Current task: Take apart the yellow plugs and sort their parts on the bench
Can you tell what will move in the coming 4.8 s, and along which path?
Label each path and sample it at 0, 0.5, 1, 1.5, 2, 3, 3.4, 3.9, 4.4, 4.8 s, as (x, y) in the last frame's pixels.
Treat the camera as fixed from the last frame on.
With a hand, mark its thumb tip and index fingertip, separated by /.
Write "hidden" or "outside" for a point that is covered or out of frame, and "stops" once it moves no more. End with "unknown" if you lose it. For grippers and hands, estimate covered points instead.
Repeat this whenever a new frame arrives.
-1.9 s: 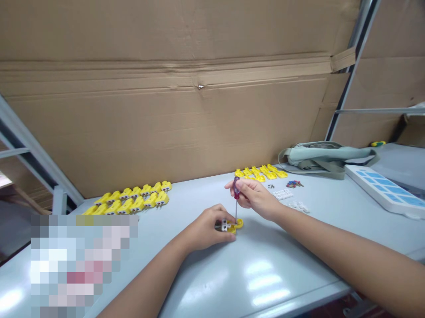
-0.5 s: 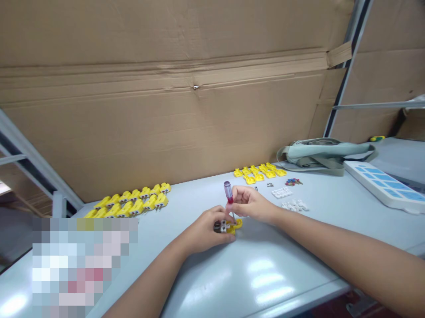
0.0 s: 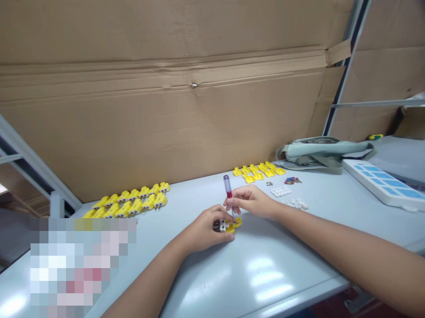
purple and red screwdriver: (230, 195) (231, 201) (229, 194) (236, 198) (231, 198) (224, 203) (230, 196) (262, 197) (243, 195) (249, 180)
left hand: (235, 237)/(237, 225) (234, 238)/(237, 226) (235, 240)/(236, 226) (237, 241)/(238, 227) (238, 228)/(241, 230) (225, 207)/(223, 206) (221, 201)/(223, 214) (224, 205)/(225, 207) (232, 208)/(233, 210) (229, 207)/(232, 203)
right hand: (227, 203)/(228, 210) (230, 214)/(233, 206) (229, 207)/(229, 208) (231, 216)/(234, 209) (234, 212)/(235, 216) (227, 209)/(222, 205) (233, 199)/(231, 198) (269, 202)/(267, 202) (238, 208)/(235, 202) (249, 185)/(247, 186)

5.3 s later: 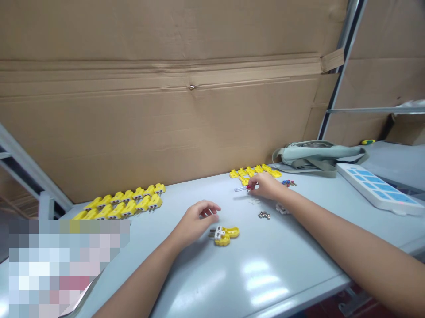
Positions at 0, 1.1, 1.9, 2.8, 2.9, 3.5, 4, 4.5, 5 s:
purple and red screwdriver: (248, 187) (234, 207) (224, 208) (222, 209) (221, 210) (224, 209) (226, 215) (225, 214) (221, 216)
yellow plug shell: (227, 236) (210, 206) (220, 205) (217, 218) (217, 220) (219, 205) (223, 205) (222, 206) (219, 204)
white plug insert with pins: (218, 233) (214, 211) hidden (221, 205) (220, 205) (222, 204) (225, 208) (224, 208) (221, 208)
left hand: (218, 215)/(221, 212) (215, 205)/(206, 204) (224, 207)/(219, 216) (219, 206)/(216, 216) (220, 207)/(216, 216) (222, 205)/(218, 218) (223, 205)/(221, 219) (222, 208)/(221, 219) (218, 204)/(216, 217)
right hand: (253, 192)/(249, 190) (225, 211)/(233, 207) (222, 215)/(229, 214) (218, 216)/(225, 210) (218, 215)/(224, 210) (222, 218)/(227, 212) (221, 221)/(228, 212) (226, 218)/(228, 218) (224, 215)/(225, 212)

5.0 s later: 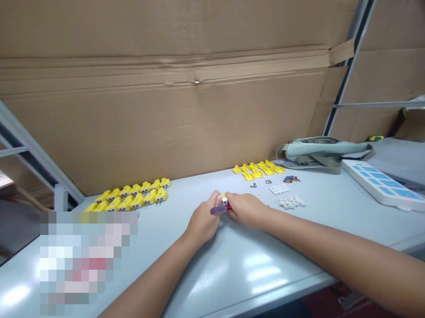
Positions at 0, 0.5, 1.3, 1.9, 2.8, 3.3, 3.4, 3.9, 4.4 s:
purple and red screwdriver: (224, 208) (230, 203) (222, 220) (217, 218) stops
yellow plug shell: (222, 197) (216, 211) stops
white plug insert with pins: (224, 201) (227, 198) (206, 189) (221, 199) (227, 198) (228, 196) (229, 199) (231, 201) (229, 197)
left hand: (221, 197)/(219, 210) (215, 201)/(219, 209) (209, 189)/(207, 186) (224, 203)/(224, 191) (233, 202)/(227, 200) (231, 197)/(231, 199) (232, 200)/(231, 201) (236, 204)/(235, 202) (231, 197)/(224, 197)
right hand: (227, 208)/(228, 205) (228, 207)/(231, 200) (228, 221)/(229, 217) (227, 201)/(226, 199) (231, 204)/(223, 199) (233, 203)/(221, 193) (233, 203)/(221, 198) (232, 208)/(224, 202) (230, 203)/(220, 195)

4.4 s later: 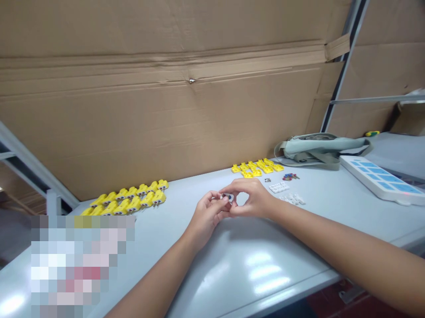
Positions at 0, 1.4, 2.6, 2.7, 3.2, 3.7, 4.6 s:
white plug insert with pins: (229, 198) (225, 200) (221, 191) (221, 193) (224, 195) (226, 201) (231, 211)
left hand: (231, 198)/(223, 198) (227, 198)/(224, 202) (224, 192)/(223, 186) (224, 192)/(224, 187) (230, 194)/(229, 188) (234, 203)/(233, 202) (237, 215)/(232, 211)
right hand: (230, 204)/(219, 196) (228, 207)/(228, 206) (226, 198)/(221, 194) (227, 200)/(218, 196) (230, 204)/(230, 201) (232, 208)/(235, 205) (242, 215)/(238, 213)

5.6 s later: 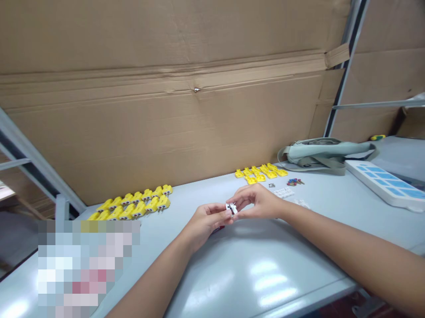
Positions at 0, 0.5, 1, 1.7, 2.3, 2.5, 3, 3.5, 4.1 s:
white plug insert with pins: (233, 208) (236, 211) (243, 219) (238, 225) (239, 226) (240, 226) (240, 227) (241, 227) (228, 206)
white insert cover: (228, 209) (232, 215) (226, 208) (237, 205) (298, 183) (297, 180) (294, 182) hidden hidden
metal pin with red terminal: hidden hidden (246, 221) (242, 225) (244, 226) (244, 226) (245, 226) (243, 224) (233, 205)
left hand: (236, 214)/(233, 213) (234, 218)/(234, 216) (227, 213)/(229, 207) (237, 206)/(234, 198) (237, 237)/(247, 221) (236, 239)/(246, 224) (229, 238)/(246, 223) (238, 235)/(239, 231) (235, 209)/(236, 209)
right hand: (237, 222)/(225, 207) (240, 211)/(231, 210) (249, 233)/(238, 221) (235, 218)/(230, 211) (304, 188)/(293, 186) (302, 191)/(289, 187) (297, 196)/(285, 190) (248, 226)/(249, 222) (233, 205)/(238, 216)

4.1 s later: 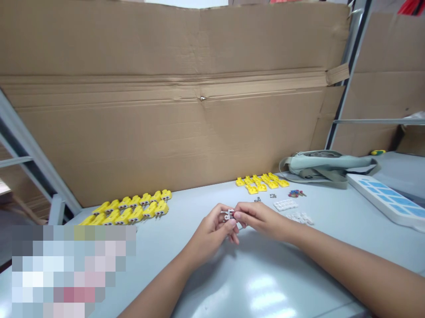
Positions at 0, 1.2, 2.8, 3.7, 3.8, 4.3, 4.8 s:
white plug insert with pins: (230, 216) (230, 218) (234, 225) (228, 218) (230, 219) (236, 226) (238, 228)
metal pin with red terminal: (235, 215) (234, 217) (301, 193) hidden hidden hidden hidden
left hand: (237, 219)/(237, 219) (235, 218)/(232, 219) (241, 224)/(238, 223) (233, 212)/(233, 207) (237, 217)/(239, 214) (238, 221)/(242, 221) (245, 229)/(243, 232)
right hand: (235, 215)/(239, 227) (236, 221)/(244, 231) (298, 182)/(300, 185) (273, 214)/(268, 214) (280, 219)/(272, 218) (272, 235)/(261, 231) (245, 239)/(249, 245)

